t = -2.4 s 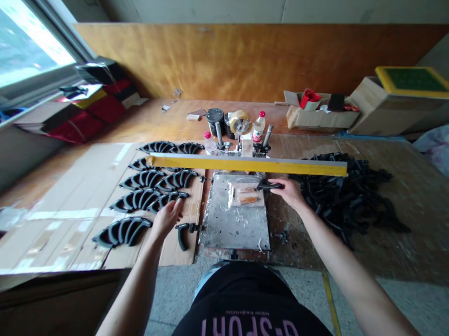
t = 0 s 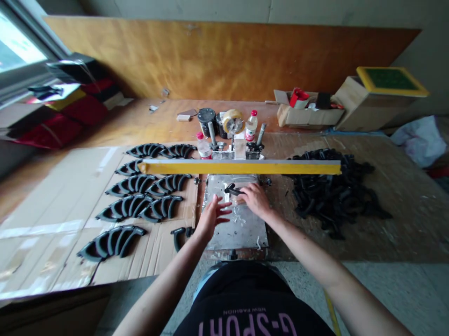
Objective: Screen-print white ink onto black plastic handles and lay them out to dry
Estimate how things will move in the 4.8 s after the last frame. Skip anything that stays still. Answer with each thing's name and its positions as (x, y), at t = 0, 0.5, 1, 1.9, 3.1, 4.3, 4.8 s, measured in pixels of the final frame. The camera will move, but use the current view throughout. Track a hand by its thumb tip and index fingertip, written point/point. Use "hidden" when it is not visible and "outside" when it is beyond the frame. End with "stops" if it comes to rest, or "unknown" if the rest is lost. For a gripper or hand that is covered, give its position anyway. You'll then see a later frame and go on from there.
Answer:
hinged screen-printing frame: (240, 167) (240, 167) (234, 162) (238, 209) (238, 210) (247, 163) (247, 163)
small wooden squeegee: (240, 148) (240, 148) (240, 148) (240, 148) (238, 158) (241, 147) (241, 147)
black plastic handle: (236, 191) (158, 244) (167, 245) stops
black plastic handle: hidden (302, 200) (251, 193) hidden hidden (223, 214) (223, 219)
left hand: (215, 192)/(222, 195) (168, 242)/(167, 255) (175, 169)/(187, 173) (198, 197)/(204, 195) (200, 199)/(202, 195) (224, 212)/(226, 218) unknown
right hand: (236, 200)/(237, 197) (308, 207)/(300, 207) (256, 196)/(251, 193) (266, 172)/(263, 165) (240, 163)/(238, 149) (266, 180)/(262, 181) (261, 154)/(261, 155)

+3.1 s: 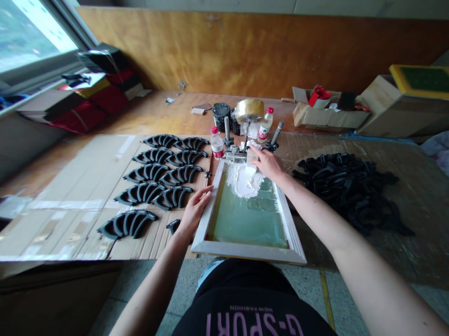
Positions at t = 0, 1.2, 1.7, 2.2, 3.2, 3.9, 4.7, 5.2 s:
hinged screen-printing frame: (248, 207) (265, 161) stops
small wooden squeegee: (253, 155) (256, 145) stops
black plastic handle: hidden (230, 210) (230, 215) (230, 220) (232, 222) (229, 222) (231, 221) (234, 221)
white wiping cloth: hidden (278, 153) (273, 153) (273, 194) (249, 230) (237, 223) (254, 235) (280, 160)
left hand: (212, 193)/(213, 189) (233, 207)/(233, 213) unknown
right hand: (253, 161)/(252, 147) (277, 180)/(273, 181) (273, 153)/(274, 154) (273, 197)/(268, 192) (257, 232)/(245, 231) (233, 219)/(238, 219) (247, 230)/(251, 228) (284, 161)/(282, 156)

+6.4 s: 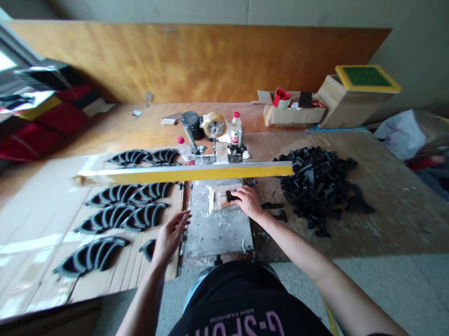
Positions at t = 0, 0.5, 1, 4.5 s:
hinged screen-printing frame: (200, 172) (219, 170) (218, 204) (212, 216)
black plastic handle: (234, 196) (218, 196) hidden hidden
left hand: (187, 218)/(189, 214) (152, 177)/(162, 176) (156, 191)/(172, 190) (164, 205)/(179, 202)
right hand: (231, 202)/(231, 196) (219, 201)/(217, 198) (247, 177)/(245, 179) (248, 182)/(243, 181)

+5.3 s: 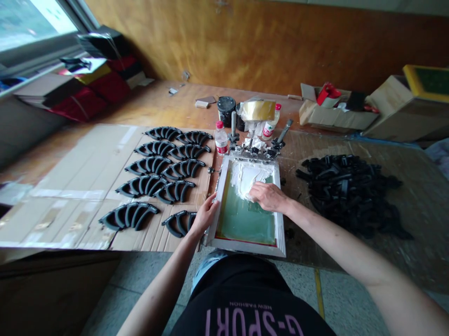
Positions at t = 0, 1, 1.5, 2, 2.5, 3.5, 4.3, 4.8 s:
hinged screen-printing frame: (248, 205) (271, 156) (273, 155) (273, 155) (273, 155) (263, 183) (247, 206) (249, 207)
small wooden squeegee: (251, 193) (257, 142) (257, 142) (257, 142) (257, 142) (257, 142) (252, 192) (252, 170)
black plastic handle: hidden (253, 188) (206, 209) (158, 226) (152, 240) (160, 225) stops
black plastic handle: hidden (293, 219) (295, 217) (296, 216) (261, 187) hidden hidden hidden
left hand: (219, 202)/(217, 194) (203, 153)/(217, 152) (201, 211)/(206, 217) (161, 228)/(167, 234) (156, 236)/(157, 245) (205, 158)/(218, 165) (218, 196)/(217, 190) (219, 194)/(216, 187)
right hand: (253, 196)/(252, 199) (272, 180)/(272, 175) (271, 205)/(268, 199) (296, 220)/(295, 217) (262, 190)/(260, 186) unknown

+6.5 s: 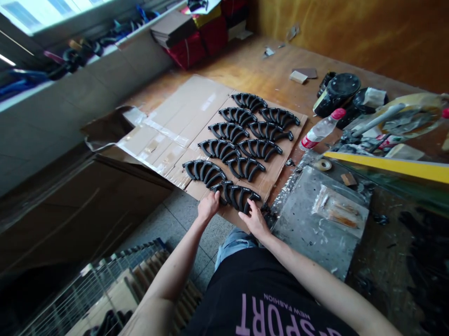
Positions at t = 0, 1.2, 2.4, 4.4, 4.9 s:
cardboard sheet with rows of handles: (210, 142) (210, 142) (151, 116) (172, 102) (182, 110)
left hand: (219, 192)/(217, 199) (138, 169)/(142, 170) (70, 138)/(53, 135) unknown
right hand: (241, 213)/(245, 198) (246, 229)/(250, 232) (243, 178)/(245, 180) (263, 123)/(263, 124) unknown

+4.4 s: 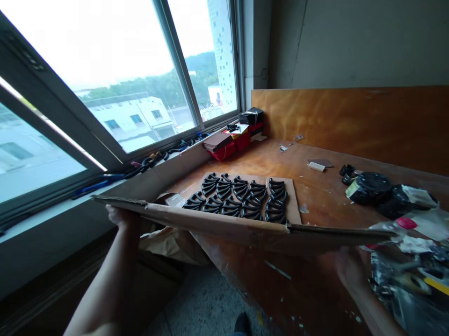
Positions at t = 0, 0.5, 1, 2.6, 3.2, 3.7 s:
cardboard sheet with rows of handles: (235, 213) (244, 221) (255, 229) hidden hidden hidden

